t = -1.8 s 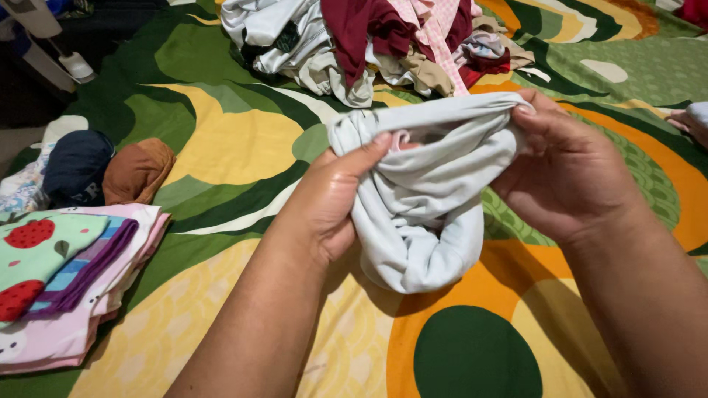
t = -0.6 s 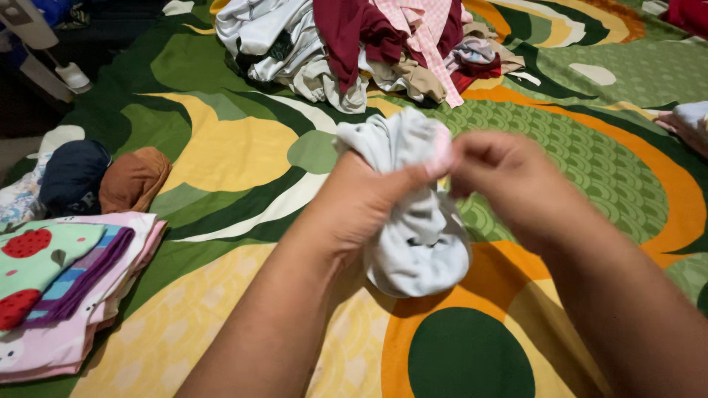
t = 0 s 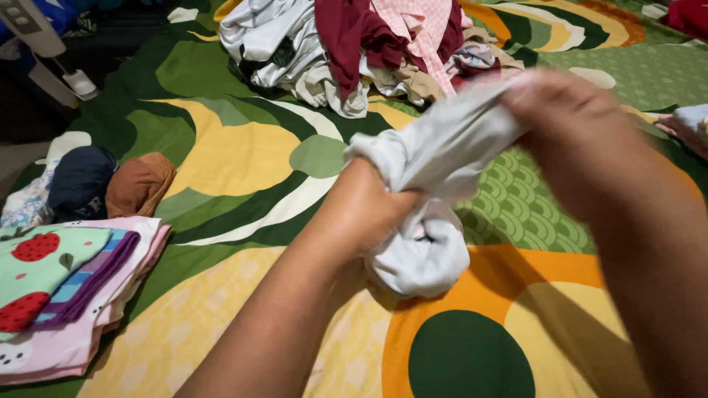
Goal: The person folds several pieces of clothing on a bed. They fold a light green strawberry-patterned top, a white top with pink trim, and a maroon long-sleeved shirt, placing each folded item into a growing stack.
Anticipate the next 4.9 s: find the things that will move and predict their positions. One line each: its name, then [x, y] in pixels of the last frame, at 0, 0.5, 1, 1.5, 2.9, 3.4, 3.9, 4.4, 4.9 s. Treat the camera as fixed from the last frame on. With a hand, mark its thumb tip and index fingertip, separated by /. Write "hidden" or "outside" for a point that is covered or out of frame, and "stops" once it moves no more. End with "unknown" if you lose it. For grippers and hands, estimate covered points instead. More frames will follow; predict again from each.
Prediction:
white top with pink trim: [426, 188] [407, 195] [457, 187] [430, 180] [450, 171] [460, 203] [440, 211] [426, 76] [404, 190]
left hand: [418, 195]/[412, 159] [371, 144]/[399, 148] [395, 180]/[406, 166] [391, 122]/[431, 132] [316, 123]/[309, 100] [356, 174]/[369, 143] [334, 162]/[350, 158] [304, 56]/[314, 44] [295, 247]/[302, 238]
right hand: [524, 97]/[502, 104] [547, 121]/[551, 114] [518, 103]/[500, 110] [479, 142]/[458, 155] [561, 126]/[549, 129] [575, 119]/[559, 119] [508, 181]/[499, 186] [542, 91]/[549, 75] [535, 256]/[525, 241]

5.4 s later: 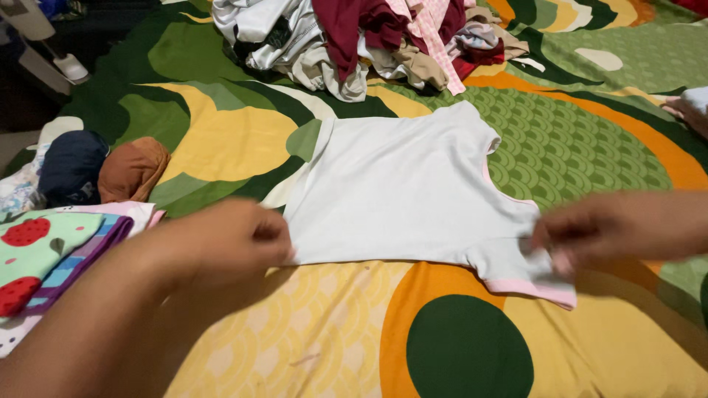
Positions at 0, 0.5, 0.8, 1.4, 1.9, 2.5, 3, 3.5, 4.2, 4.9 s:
white top with pink trim: [404, 195] [406, 189] [402, 191] [403, 209] [397, 208] [410, 214] [412, 220] [410, 219] [401, 215] [401, 224]
left hand: [279, 251]/[271, 255] [394, 208]/[388, 176] [325, 196]/[295, 169] [292, 234]/[288, 202] [392, 182]/[383, 156] [348, 160]/[339, 144] [348, 161]/[340, 142] [350, 155]/[347, 143] [481, 149]/[468, 137] [441, 120]/[438, 123]
right hand: [539, 260]/[526, 251] [428, 208]/[423, 181] [496, 201]/[504, 170] [539, 239]/[538, 229] [413, 190]/[414, 161] [454, 114]/[465, 103] [475, 176]/[468, 163] [483, 168]/[494, 140] [488, 142]/[482, 130] [485, 153]/[492, 138]

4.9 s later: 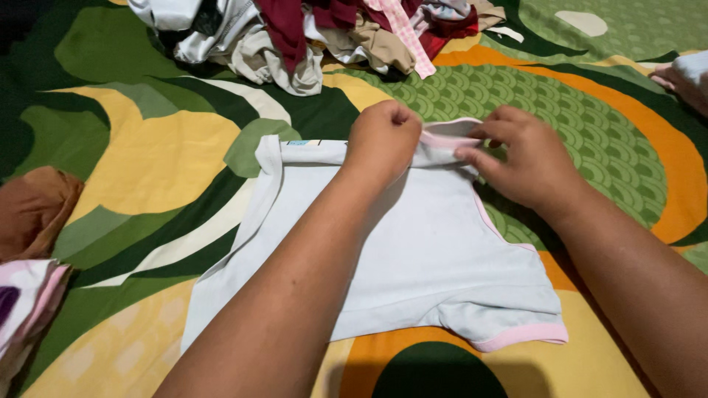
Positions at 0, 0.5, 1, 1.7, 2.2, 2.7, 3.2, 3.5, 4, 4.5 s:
white top with pink trim: [376, 243] [389, 227] [373, 223] [375, 215] [385, 217] [379, 204] [365, 196] [359, 201] [362, 208] [367, 221]
left hand: [414, 122]/[412, 124] [284, 149]/[285, 138] [268, 129]/[259, 134] [259, 116]/[251, 100] [277, 135]/[265, 134] [262, 117]/[252, 108] [361, 209]/[352, 179] [301, 231]/[282, 185] [289, 315]/[286, 290] [210, 333]/[216, 328]
right hand: [467, 157]/[474, 139] [475, 105]/[480, 108] [466, 107]/[479, 108] [463, 77]/[472, 77] [455, 106]/[466, 104] [455, 96]/[467, 89] [381, 187]/[377, 156] [436, 200]/[429, 168] [509, 309]/[499, 283] [557, 330]/[549, 320]

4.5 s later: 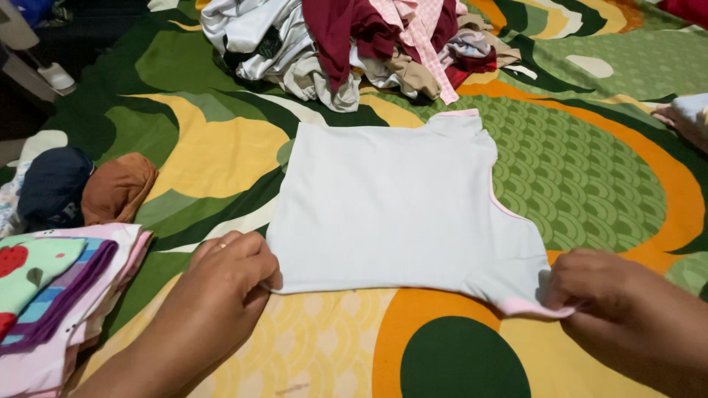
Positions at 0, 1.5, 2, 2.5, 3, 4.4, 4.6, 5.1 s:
white top with pink trim: [396, 208] [399, 209] [394, 205] [389, 210] [393, 206] [396, 173] [396, 182] [401, 205]
left hand: [261, 292]/[267, 287] [402, 207]/[391, 170] [372, 190]/[358, 159] [327, 164]/[304, 141] [365, 281]/[369, 229] [288, 175]/[282, 185] [284, 188]/[276, 195] [277, 220]/[267, 225]
right hand: [559, 313]/[552, 303] [432, 209]/[427, 178] [429, 193]/[432, 166] [446, 162]/[454, 140] [446, 271]/[422, 232] [501, 185]/[510, 195] [516, 207]/[527, 221] [528, 224]/[535, 243]

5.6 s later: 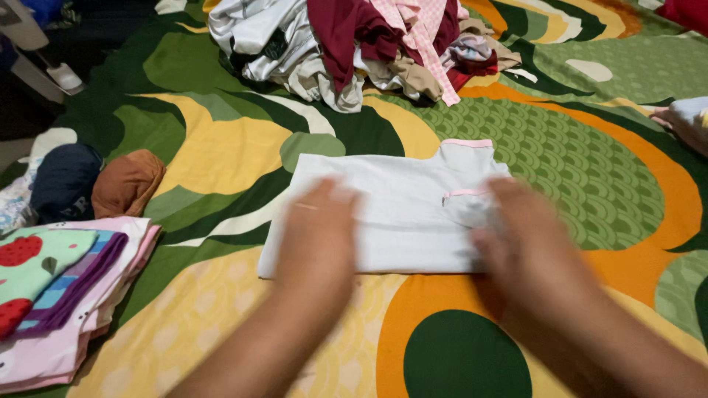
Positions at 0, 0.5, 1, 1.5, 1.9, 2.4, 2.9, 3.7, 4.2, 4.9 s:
white top with pink trim: [398, 213] [396, 215] [396, 213] [391, 213] [396, 210] [398, 215] [400, 215] [408, 216] [412, 231] [409, 229]
left hand: [353, 208]/[351, 194] [352, 253]/[329, 201] [447, 208]/[448, 193] [447, 194]/[436, 185] [465, 198]/[473, 169] [428, 205]/[424, 184] [325, 179]/[315, 153] [305, 175]/[307, 168] [287, 237]/[300, 235] [310, 193]/[302, 194]
right hand: [483, 237]/[496, 190] [499, 257]/[504, 205] [502, 186]/[481, 173] [495, 186]/[484, 177] [516, 196]/[515, 187] [469, 184]/[463, 173] [463, 170]/[471, 156] [538, 173]/[529, 164] [558, 249]/[537, 243] [518, 178]/[523, 188]

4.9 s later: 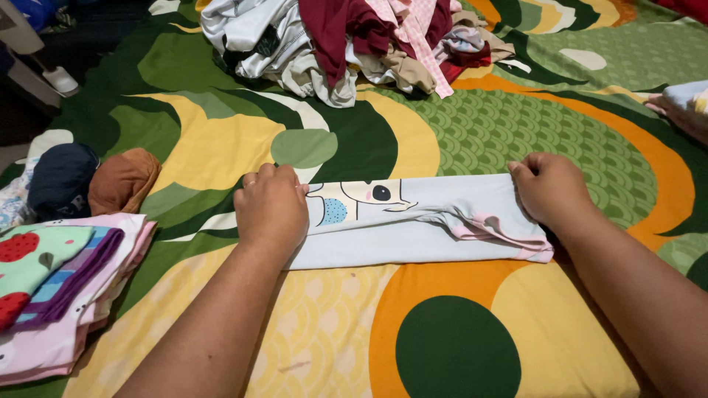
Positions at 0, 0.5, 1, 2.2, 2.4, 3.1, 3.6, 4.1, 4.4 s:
white top with pink trim: [404, 221] [402, 221] [402, 226] [395, 224] [396, 225] [392, 226] [390, 226] [405, 223] [465, 211]
left hand: [305, 188]/[296, 189] [409, 200]/[393, 166] [344, 216]/[312, 181] [468, 184]/[450, 158] [443, 184]/[443, 151] [436, 214]/[412, 176] [303, 206]/[264, 187] [330, 172]/[312, 171] [456, 156]/[458, 151]
right hand: [511, 168]/[516, 178] [426, 203]/[421, 173] [505, 203]/[492, 175] [515, 176]/[508, 176] [509, 181]/[516, 163] [449, 205]/[449, 175] [432, 208]/[426, 169] [421, 205]/[421, 168] [512, 134]/[457, 165]

